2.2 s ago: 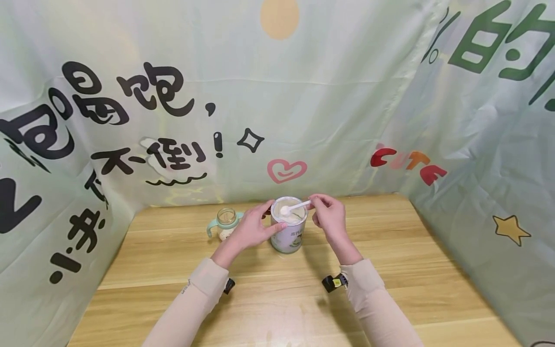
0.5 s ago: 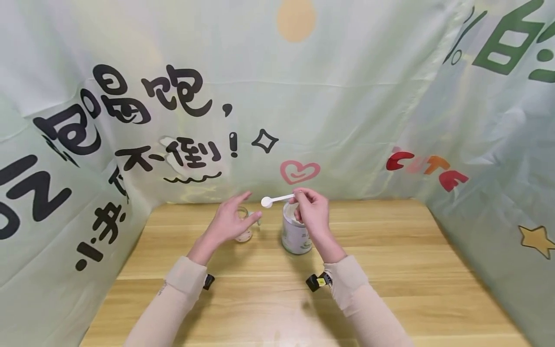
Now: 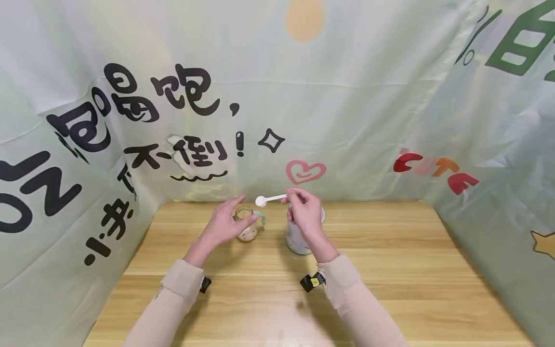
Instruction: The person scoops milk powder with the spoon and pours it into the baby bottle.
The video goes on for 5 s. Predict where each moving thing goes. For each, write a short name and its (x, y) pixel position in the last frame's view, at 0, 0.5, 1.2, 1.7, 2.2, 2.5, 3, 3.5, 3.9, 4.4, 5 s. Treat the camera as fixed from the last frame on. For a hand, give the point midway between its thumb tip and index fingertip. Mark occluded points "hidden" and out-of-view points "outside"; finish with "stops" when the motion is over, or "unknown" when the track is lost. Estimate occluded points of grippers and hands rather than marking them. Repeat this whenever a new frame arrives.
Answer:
white plastic measuring spoon: (271, 199) (263, 201) (255, 203) (254, 206) (253, 209) (252, 210) (252, 210) (253, 208) (256, 206) (262, 204) (266, 202)
left hand: (254, 206) (250, 210) (250, 215) (250, 216) (250, 216) (250, 216) (250, 216) (250, 217) (250, 217) (250, 217) (250, 212)
right hand: (291, 193) (278, 195) (269, 198) (267, 203) (265, 209) (265, 210) (266, 213) (267, 211) (271, 208) (279, 202) (283, 200)

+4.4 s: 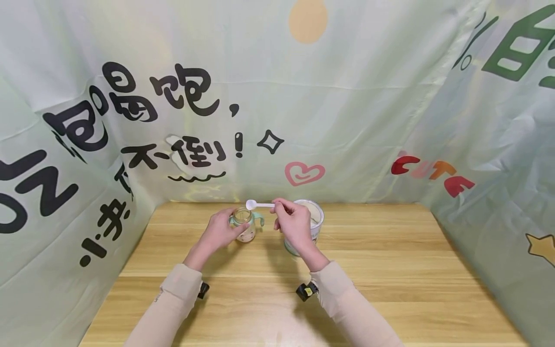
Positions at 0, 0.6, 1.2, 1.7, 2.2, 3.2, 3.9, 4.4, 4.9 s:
white plastic measuring spoon: (261, 205) (265, 203) (277, 202) (289, 201) (297, 202) (307, 210) (301, 213) (301, 220) (301, 222)
left hand: (248, 218) (248, 214) (260, 208) (273, 209) (288, 212) (300, 213) stops
right hand: (278, 203) (282, 202) (296, 200) (308, 199) (317, 200) (323, 206) (312, 209) (309, 222) (307, 220)

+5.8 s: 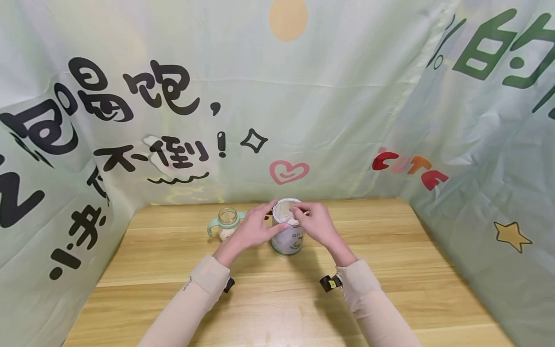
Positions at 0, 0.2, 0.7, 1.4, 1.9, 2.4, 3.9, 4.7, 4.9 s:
white plastic measuring spoon: (288, 218) (291, 214) (294, 211) (294, 209) (294, 207) (296, 205) (265, 199) (248, 202) (244, 205)
left hand: (287, 213) (287, 213) (287, 213) (287, 213) (287, 212) (287, 213) (248, 204) (236, 210) (235, 211)
right hand: (295, 209) (300, 206) (307, 199) (305, 198) (309, 198) (314, 196) (284, 191) (264, 195) (259, 199)

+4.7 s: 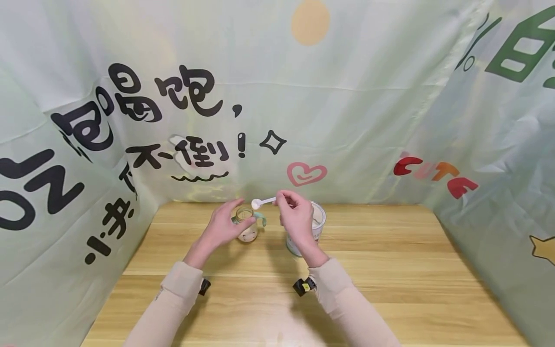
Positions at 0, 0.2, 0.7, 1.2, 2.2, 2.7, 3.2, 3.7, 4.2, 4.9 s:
white plastic measuring spoon: (265, 201) (261, 204) (258, 204) (255, 205) stops
right hand: (281, 195) (276, 199) (272, 200) (269, 202) (268, 208) (268, 210) (269, 212) (270, 213) stops

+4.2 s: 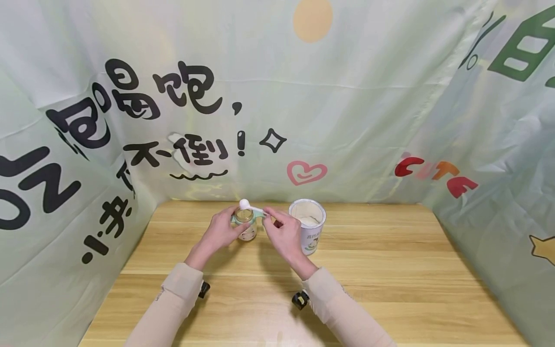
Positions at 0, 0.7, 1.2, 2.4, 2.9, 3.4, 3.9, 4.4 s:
white plastic measuring spoon: (252, 208) (252, 207) (255, 208) (290, 201) (300, 202) (311, 203) (314, 209) (314, 215)
right hand: (270, 214) (270, 216) (272, 211) (312, 199) (323, 200) (334, 202) (335, 205) (328, 209)

